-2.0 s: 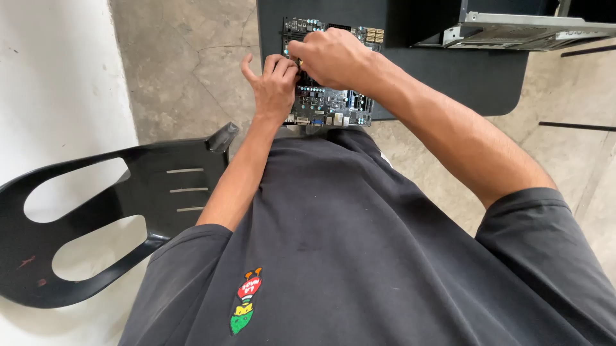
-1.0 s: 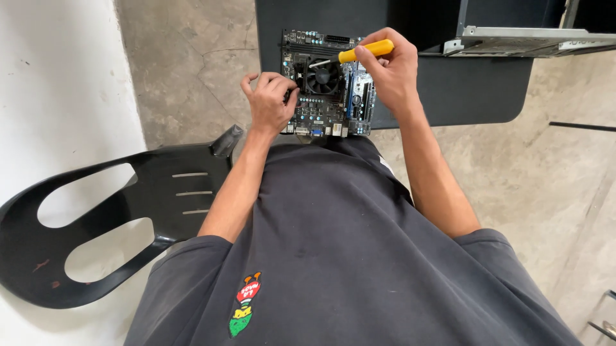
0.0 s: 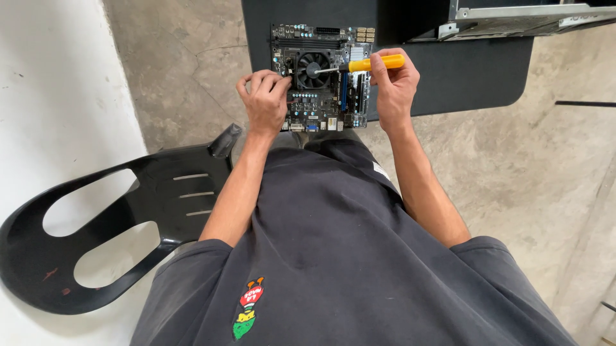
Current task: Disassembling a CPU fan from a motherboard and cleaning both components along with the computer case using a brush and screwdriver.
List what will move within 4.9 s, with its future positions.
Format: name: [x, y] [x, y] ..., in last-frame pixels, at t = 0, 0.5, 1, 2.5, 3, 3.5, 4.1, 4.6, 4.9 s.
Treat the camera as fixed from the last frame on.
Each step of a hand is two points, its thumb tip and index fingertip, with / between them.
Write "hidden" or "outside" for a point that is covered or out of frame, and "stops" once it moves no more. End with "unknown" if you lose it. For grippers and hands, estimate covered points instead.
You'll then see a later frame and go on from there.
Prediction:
yellow-handled screwdriver: [360, 65] [364, 77] [381, 75] outside outside [359, 41] [358, 42] [357, 42] [352, 50]
left hand: [287, 81]/[290, 79] [292, 80]/[284, 85] [287, 81]/[284, 82] [244, 115]/[246, 110] [305, 76]/[289, 40] [309, 93]/[317, 51] [308, 89]/[322, 47] stops
right hand: [375, 55]/[374, 60] [378, 68]/[377, 72] [381, 49]/[373, 64] outside outside [353, 36]/[359, 34] [352, 38]/[358, 34] [350, 40]/[356, 34] [345, 56]/[349, 46]

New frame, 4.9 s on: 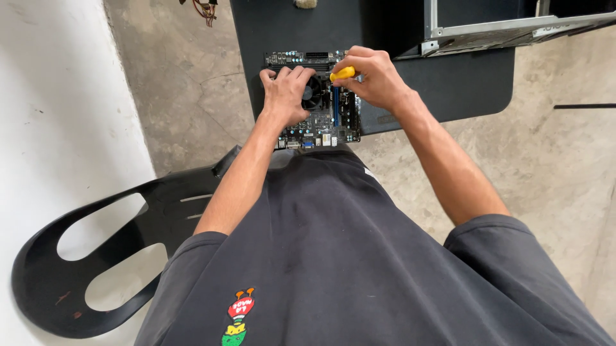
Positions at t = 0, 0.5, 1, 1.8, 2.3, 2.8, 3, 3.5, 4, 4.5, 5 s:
yellow-handled screwdriver: [338, 76] [336, 80] [330, 74] [330, 67] [330, 62] [335, 72] [333, 73] [332, 74] [330, 71] [332, 66] [327, 71]
left hand: [305, 113]/[312, 74] [301, 112]/[312, 74] [303, 112]/[310, 75] [328, 80]/[325, 70] [348, 71]/[322, 72] [343, 85]/[332, 70] [344, 85]/[331, 77] [340, 79]/[343, 66] [342, 79]/[327, 69] [325, 75]/[330, 74] [335, 74]/[334, 69]
right hand: [332, 82]/[335, 73] [336, 89]/[333, 79] [341, 66]/[348, 78] [330, 70]/[331, 66] [318, 51]/[352, 60] [341, 61]/[345, 61] [327, 59]/[348, 56] [336, 67]/[339, 55] [330, 61]/[344, 59] [342, 60]/[334, 62] [331, 65]/[333, 57]

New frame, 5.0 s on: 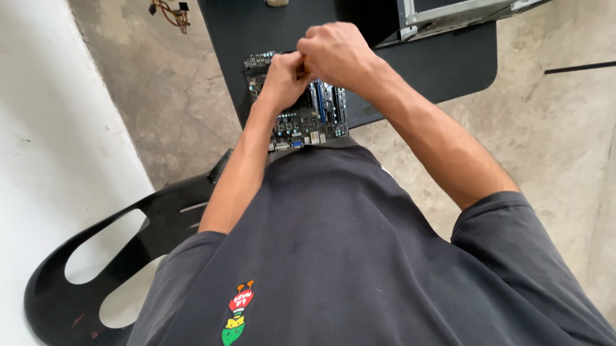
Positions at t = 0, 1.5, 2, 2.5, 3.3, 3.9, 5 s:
yellow-handled screwdriver: [307, 69] [214, 77] [212, 134] [208, 115] [334, 104] [328, 101] [321, 100]
left hand: [316, 71]/[314, 66] [231, 69]/[221, 66] [227, 124]/[217, 124] [225, 110]/[216, 105] [298, 125]/[303, 77] [309, 103]/[310, 96] [309, 103]/[312, 102]
right hand: [311, 62]/[312, 54] outside unknown

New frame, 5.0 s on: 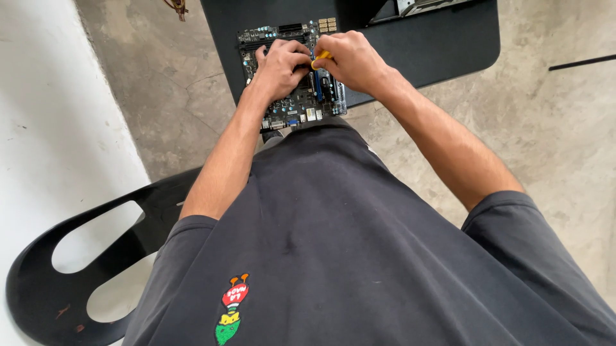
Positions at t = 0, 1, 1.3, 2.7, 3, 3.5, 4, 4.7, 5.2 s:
yellow-handled screwdriver: [320, 60] [308, 71] [308, 69] hidden hidden hidden hidden hidden hidden
left hand: [308, 69]/[311, 69] [310, 83]/[310, 76] [308, 94]/[312, 60] [305, 85]/[301, 47] [305, 84]/[298, 52] [304, 84]/[300, 49] [304, 83]/[300, 57] [302, 84]/[296, 52] [301, 82]/[296, 51]
right hand: [314, 61]/[320, 56] [317, 66]/[327, 69] [309, 64]/[313, 61] [312, 66]/[317, 49] [303, 65]/[309, 48] [305, 70]/[295, 41] [308, 61]/[296, 62] [303, 66]/[300, 45] [312, 63]/[307, 54]

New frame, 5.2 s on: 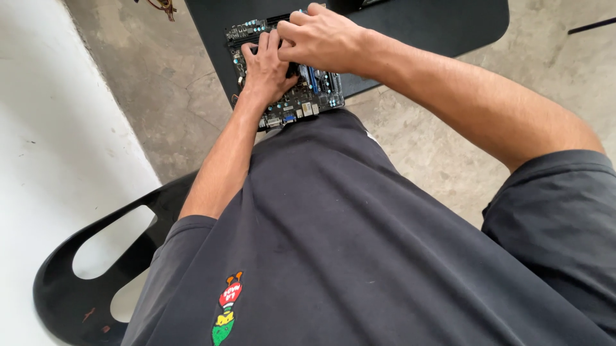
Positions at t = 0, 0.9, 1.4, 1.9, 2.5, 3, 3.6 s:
yellow-handled screwdriver: hidden hidden [358, 32] [368, 21] stops
left hand: [294, 75]/[285, 42] [294, 74]/[285, 37] [294, 75]/[289, 37] [297, 72]/[290, 33] [293, 70]/[286, 28] [293, 71]/[283, 27] [287, 64]/[276, 22]
right hand: [301, 54]/[294, 46] [294, 38]/[296, 42] [372, 36]/[368, 29] [321, 59]/[318, 56] [297, 66]/[295, 55] [294, 65]/[294, 57] [289, 50]/[290, 51]

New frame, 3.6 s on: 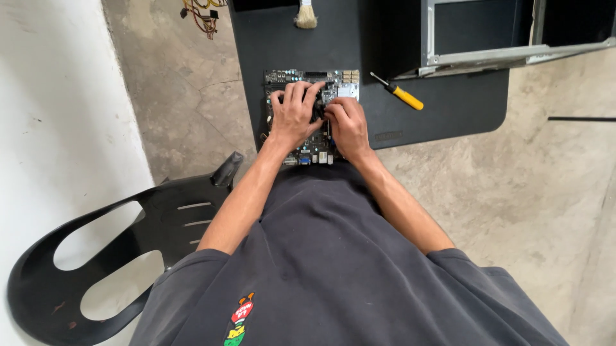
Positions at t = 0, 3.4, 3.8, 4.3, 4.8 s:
black CPU fan with heatsink: [313, 111] [313, 111] [308, 111] [312, 108] [360, 113]
black plastic cooler bracket: hidden hidden [287, 110] [288, 112] [314, 111]
left hand: [319, 116]/[321, 83] [315, 136]/[278, 82] [290, 138]/[279, 84] [287, 123]/[284, 90] [314, 123]/[317, 94]
right hand: [326, 108]/[327, 109] outside [315, 128]/[306, 85] [313, 125]/[308, 88] [351, 132]/[367, 94]

